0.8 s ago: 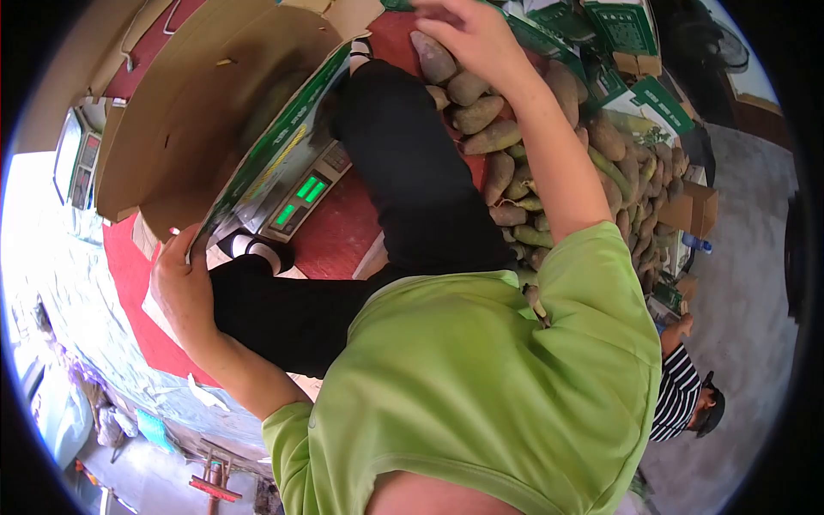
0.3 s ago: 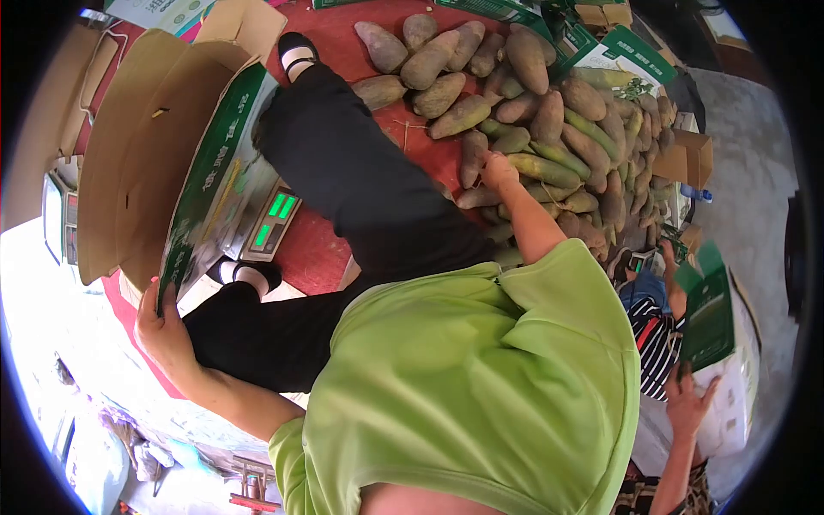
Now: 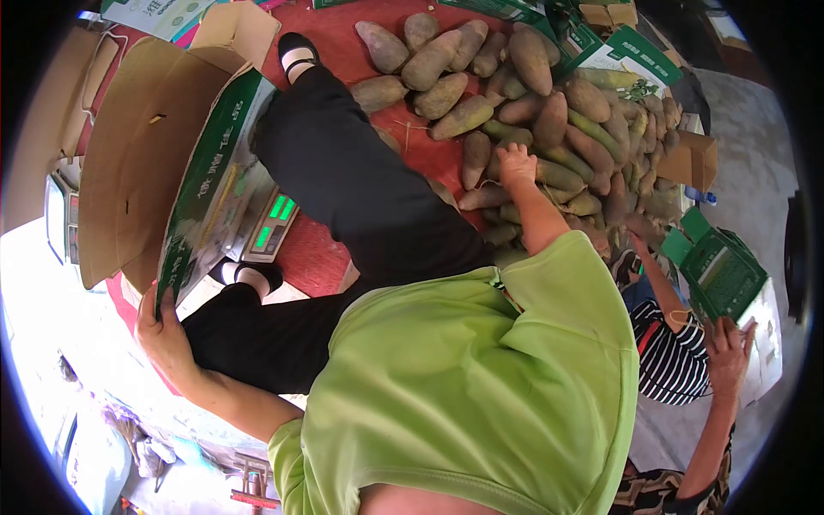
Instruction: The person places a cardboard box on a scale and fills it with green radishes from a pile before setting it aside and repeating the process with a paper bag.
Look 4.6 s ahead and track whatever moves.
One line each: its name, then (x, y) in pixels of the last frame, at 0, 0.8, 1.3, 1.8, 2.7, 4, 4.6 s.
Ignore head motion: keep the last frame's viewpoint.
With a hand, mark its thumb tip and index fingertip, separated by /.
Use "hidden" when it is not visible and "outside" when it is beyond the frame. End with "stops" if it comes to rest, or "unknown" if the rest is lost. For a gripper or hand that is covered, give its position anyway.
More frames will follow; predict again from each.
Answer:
brownish-green oval radish: (555, 175) (502, 165) outside (80, 332) hidden hidden hidden
small tapered green radish: hidden hidden hidden hidden hidden (546, 164) outside
right hand: (507, 166)/(502, 155) (500, 102)/(497, 104) unknown

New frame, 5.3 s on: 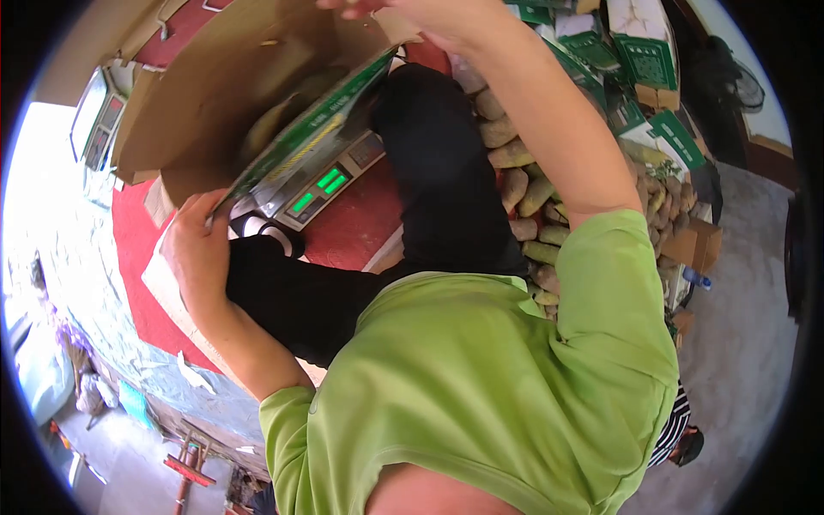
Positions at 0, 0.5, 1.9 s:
right hand: outside (538, 160)/(536, 160) (532, 187)/(549, 176)

